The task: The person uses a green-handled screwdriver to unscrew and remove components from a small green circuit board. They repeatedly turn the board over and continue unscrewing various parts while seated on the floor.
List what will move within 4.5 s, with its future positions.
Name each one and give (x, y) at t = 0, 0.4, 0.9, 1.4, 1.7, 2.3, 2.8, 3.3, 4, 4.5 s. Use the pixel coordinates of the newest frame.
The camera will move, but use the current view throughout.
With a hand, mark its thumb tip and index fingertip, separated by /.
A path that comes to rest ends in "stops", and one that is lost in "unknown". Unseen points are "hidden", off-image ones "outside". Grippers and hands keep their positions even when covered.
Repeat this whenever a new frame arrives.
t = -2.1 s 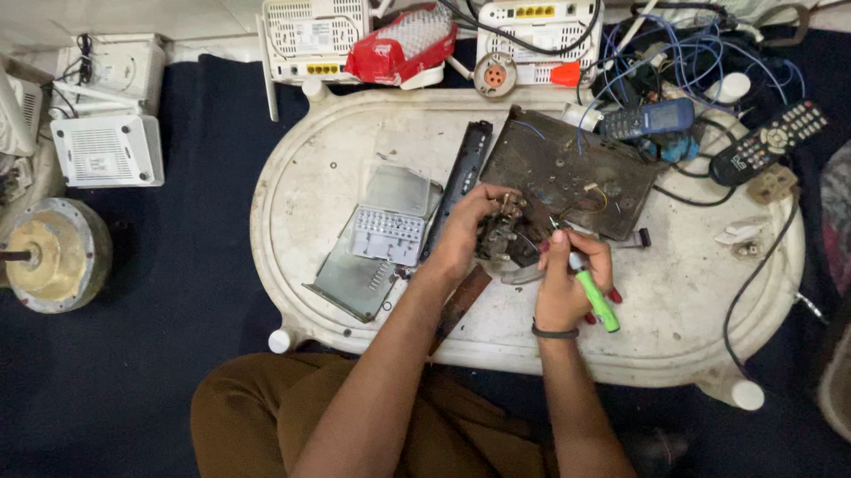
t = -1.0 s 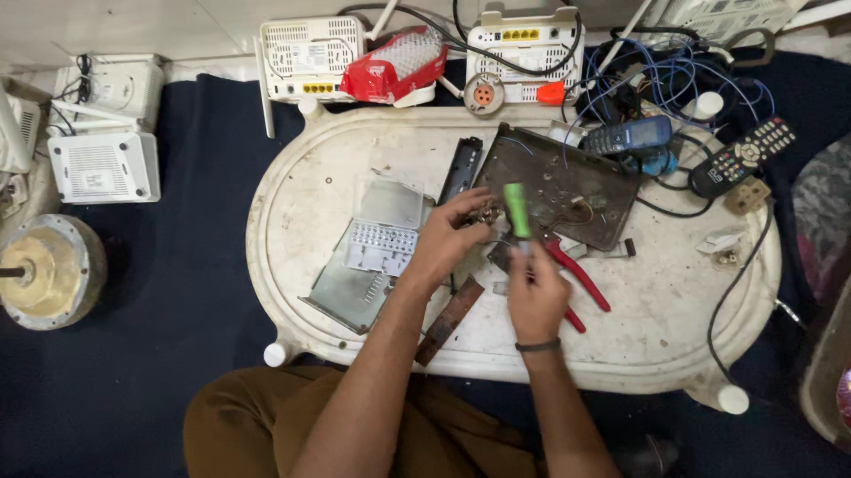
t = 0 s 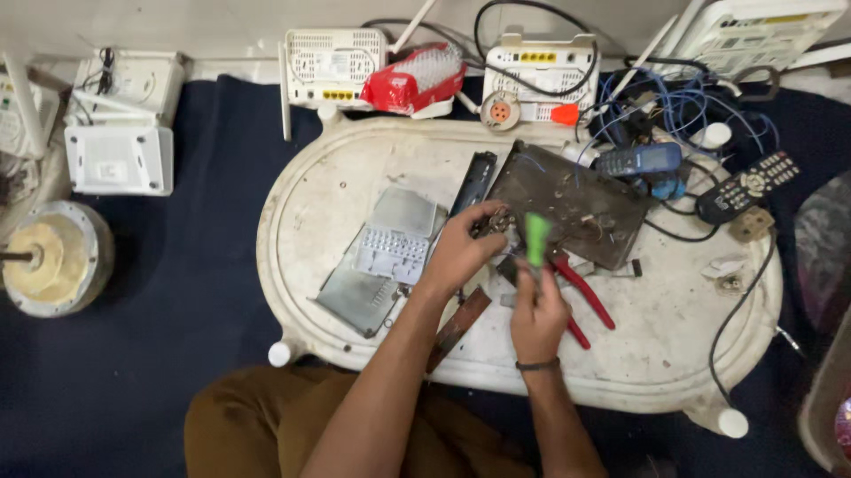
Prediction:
green-handled screwdriver: (536, 258) (539, 256) (540, 255) (555, 257) (534, 247) (538, 247) (540, 252) (554, 250) (554, 244) (534, 251)
left hand: (500, 240)/(501, 207) (499, 237)/(497, 204) (503, 244)/(496, 204) (501, 248)/(496, 203) (500, 246)/(496, 201) (496, 240)/(494, 204) (495, 243)/(494, 205) (495, 243)/(493, 204) (515, 251)/(474, 184) (484, 235)/(473, 202)
right hand: (525, 273)/(524, 259) (524, 269)/(519, 261) (528, 270)/(525, 258) (540, 277)/(551, 252) (535, 273)/(519, 272) (534, 273)/(521, 273) (533, 273)/(525, 264) (540, 272)/(527, 270) (543, 268)/(529, 262) (531, 272)/(527, 257)

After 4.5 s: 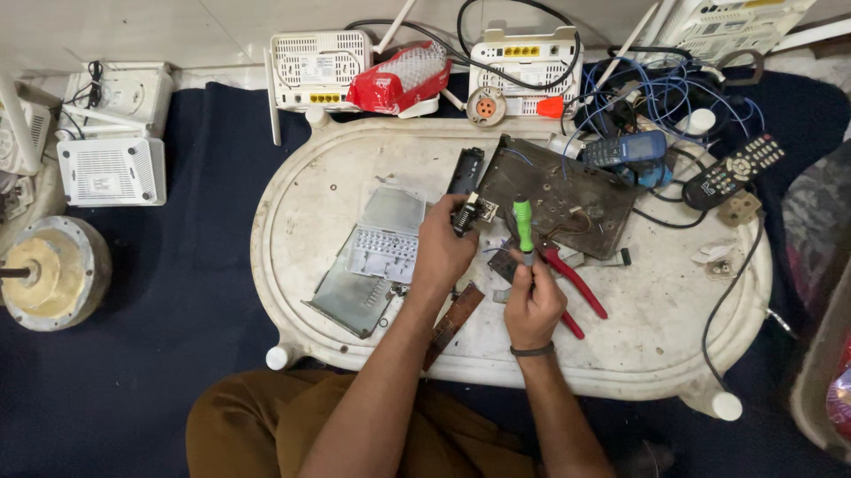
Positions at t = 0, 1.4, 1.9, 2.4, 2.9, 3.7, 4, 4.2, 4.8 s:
green-handled screwdriver: (525, 244) (568, 244) (567, 292) (567, 288) (564, 291) (565, 288) (569, 289) (568, 289) (550, 294)
small green circuit board: (473, 214) (489, 215) (505, 241) stops
left hand: (476, 230)/(464, 198) (493, 232)/(487, 196) (504, 258)/(518, 226) (507, 255)/(515, 235) (505, 254)/(514, 233) (510, 253)/(517, 234) (508, 253)/(516, 233) (508, 253)/(516, 233) (506, 248)/(511, 226)
right hand: (522, 265)/(518, 251) (544, 267)/(532, 243) (548, 257)/(552, 241) (545, 259)/(544, 251) (541, 258)/(542, 255) (542, 256)/(540, 252) (545, 257)/(544, 257) (544, 257)/(543, 255) (528, 257)/(537, 251)

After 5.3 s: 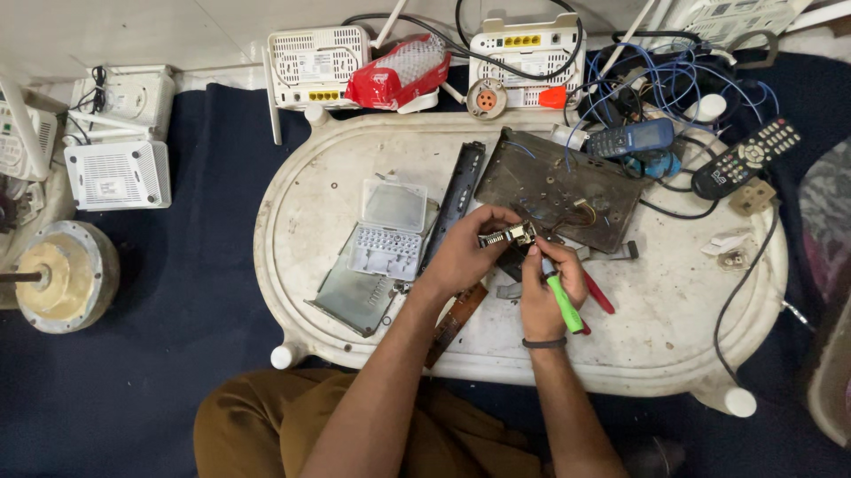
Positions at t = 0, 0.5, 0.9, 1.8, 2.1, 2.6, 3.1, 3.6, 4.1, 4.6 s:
small green circuit board: (508, 236) (516, 238) (518, 235) (517, 236) (517, 236) (524, 244) (519, 233) (526, 246) stops
left hand: (511, 242)/(515, 220) (506, 250)/(519, 223) (510, 244)/(521, 222) (519, 240)/(521, 230) (517, 240)/(517, 232) (521, 249)/(530, 228) (523, 241)/(510, 222) (515, 238)/(532, 211) stops

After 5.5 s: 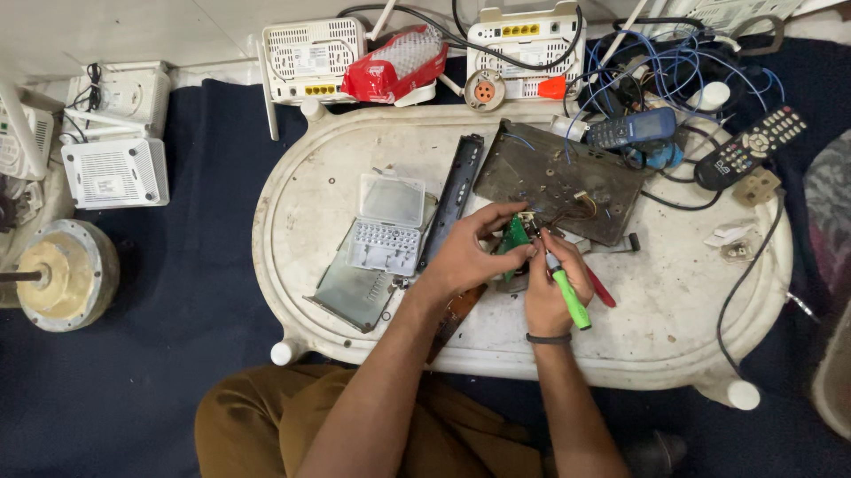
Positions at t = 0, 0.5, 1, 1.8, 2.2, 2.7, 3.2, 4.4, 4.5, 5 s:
green-handled screwdriver: (561, 279) (577, 269) (588, 262) (587, 266) (576, 276) (546, 278) (539, 279) (531, 288) (529, 288) (534, 283)
small green circuit board: (516, 239) (509, 242) (507, 239) (493, 239) stops
left hand: (527, 254)/(526, 206) (518, 260)/(520, 210) (514, 256)/(525, 211) (472, 207)/(516, 213) (470, 206)/(510, 212) (470, 207)/(509, 215) (478, 211)/(509, 213) (492, 220)/(514, 218) (489, 216)/(516, 216) (488, 215)/(513, 218)
right hand: (540, 247)/(544, 235) (545, 246)/(545, 234) (554, 244)/(553, 234) (559, 243)/(553, 236) (543, 250)/(544, 242) (513, 255)/(514, 246) (506, 254)/(509, 248) stops

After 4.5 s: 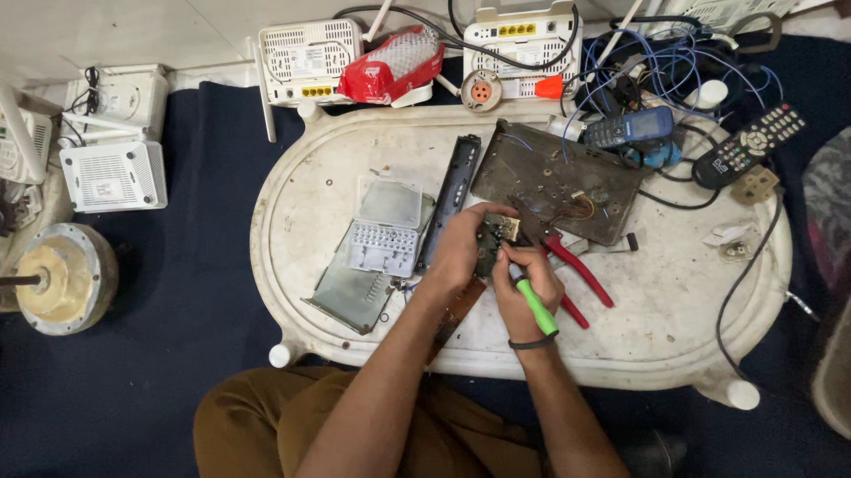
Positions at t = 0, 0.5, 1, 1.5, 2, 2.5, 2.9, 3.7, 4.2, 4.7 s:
green-handled screwdriver: (525, 288) (530, 283) (533, 284) (528, 286) (533, 283) (534, 282) (534, 286) (531, 281) (540, 280) (547, 286)
left hand: (485, 217)/(512, 217) (483, 215)/(509, 218) (485, 215)/(510, 216) (489, 217)/(509, 217) (488, 219)/(509, 220) (490, 224)/(507, 216) (470, 209)/(503, 213) (479, 213)/(505, 216) (484, 218)/(507, 219) (456, 200)/(495, 199)

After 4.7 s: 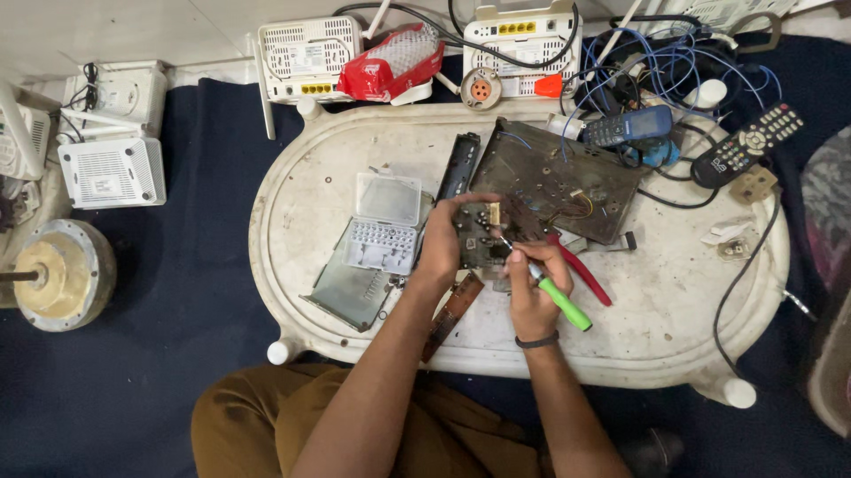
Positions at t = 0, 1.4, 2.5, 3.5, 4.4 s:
green-handled screwdriver: (547, 284) (516, 315) (508, 308) (506, 314) (537, 293)
small green circuit board: (480, 234) (479, 230) (475, 247) (499, 264) (493, 251)
left hand: (457, 199)/(495, 198) (456, 220)/(464, 200) (458, 227)/(465, 213) (509, 241)/(503, 251) (497, 290)/(489, 224)
right hand: (516, 255)/(519, 252) (505, 285)/(508, 272) (486, 287)/(498, 268) (476, 298)/(489, 274) (509, 274)/(504, 269)

